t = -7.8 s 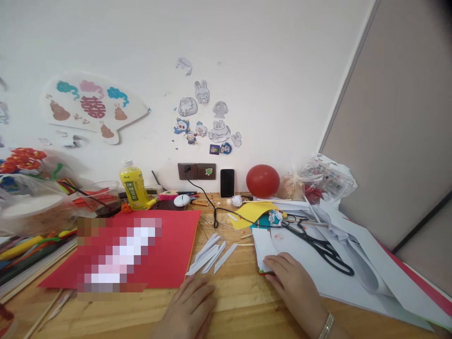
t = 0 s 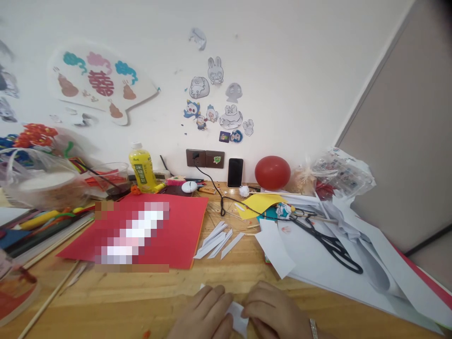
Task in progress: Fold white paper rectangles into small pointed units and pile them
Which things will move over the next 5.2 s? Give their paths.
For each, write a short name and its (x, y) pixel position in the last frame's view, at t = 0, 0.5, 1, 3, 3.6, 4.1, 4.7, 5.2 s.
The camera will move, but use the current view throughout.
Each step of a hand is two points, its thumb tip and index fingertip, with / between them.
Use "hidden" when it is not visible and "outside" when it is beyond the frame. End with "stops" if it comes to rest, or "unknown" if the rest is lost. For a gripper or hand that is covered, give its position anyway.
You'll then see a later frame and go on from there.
small white paper rectangle: (237, 315) (232, 296) (233, 298) (229, 309) (243, 320) (251, 332) (255, 336) outside
left hand: (228, 318)/(227, 324) (226, 310)/(228, 316) (233, 334)/(240, 327) outside unknown
right hand: (252, 311)/(240, 321) (244, 304)/(242, 315) (239, 330)/(247, 321) (245, 313)/(249, 290) (247, 293)/(259, 302) (245, 297)/(249, 304) (243, 295)/(248, 303) (247, 314)/(245, 320)

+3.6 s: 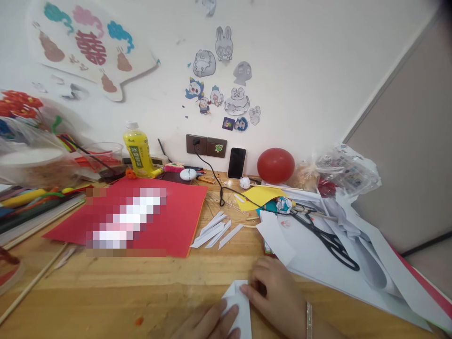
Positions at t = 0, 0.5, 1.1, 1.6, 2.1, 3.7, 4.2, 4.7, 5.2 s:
small white paper rectangle: (238, 309) (246, 320) (249, 325) (250, 331) (252, 332) (250, 328) (250, 327) (242, 328) (236, 329)
right hand: (243, 283)/(255, 293) (240, 287)/(245, 294) (239, 284)/(244, 293) (244, 304)/(241, 310) (242, 301)/(242, 313) (246, 315)/(235, 302) (246, 310)/(235, 302) (240, 301)/(237, 308) (234, 303)/(235, 316)

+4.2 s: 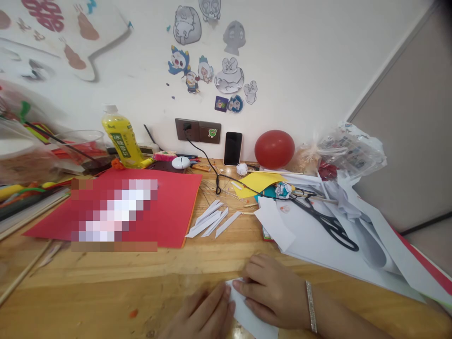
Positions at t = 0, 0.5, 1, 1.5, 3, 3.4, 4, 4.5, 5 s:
small white paper rectangle: (248, 313) (240, 314) (233, 316) (234, 318) (230, 293) (229, 285) (230, 281) stops
right hand: (243, 297)/(232, 289) (237, 289)/(235, 295) (231, 291)/(233, 302) (231, 291)/(230, 297) (242, 305)/(242, 314) (240, 314)/(245, 311) (235, 300)/(244, 298) (247, 294)/(247, 295) (245, 295)/(245, 297)

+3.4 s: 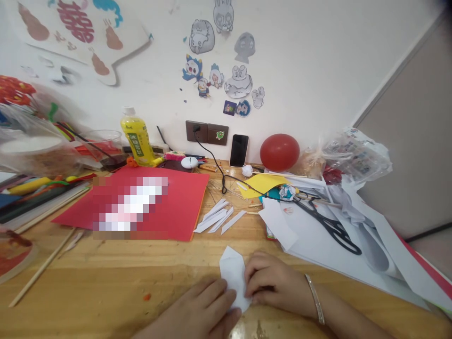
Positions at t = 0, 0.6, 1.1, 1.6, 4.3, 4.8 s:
small white paper rectangle: (234, 278) (234, 274) (234, 273) (234, 273) (249, 299) (249, 299)
left hand: (236, 318)/(241, 313) (237, 328)/(245, 308) (240, 324)/(246, 305) (239, 323)/(246, 307) unknown
right hand: (243, 305)/(248, 303) (239, 292)/(247, 291) (250, 289)/(250, 289) (248, 289)/(248, 290) (244, 275)/(239, 276) (241, 276)/(233, 273)

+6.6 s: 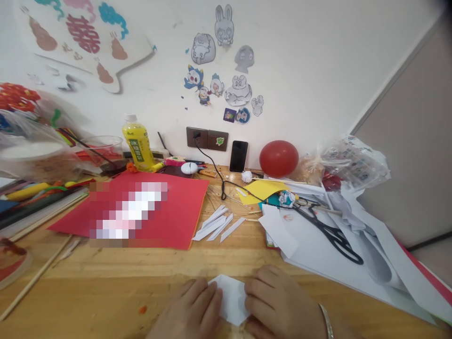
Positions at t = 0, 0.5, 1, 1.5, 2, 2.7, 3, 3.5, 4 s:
small white paper rectangle: (232, 299) (229, 293) (228, 282) (228, 278) stops
right hand: (243, 310)/(251, 313) (237, 317)/(249, 300) (236, 289)/(244, 293) (244, 282)/(246, 289) (246, 281)/(247, 287) (232, 290)/(226, 294) (247, 285)/(238, 295) (254, 285)/(248, 300) (242, 301)/(233, 305)

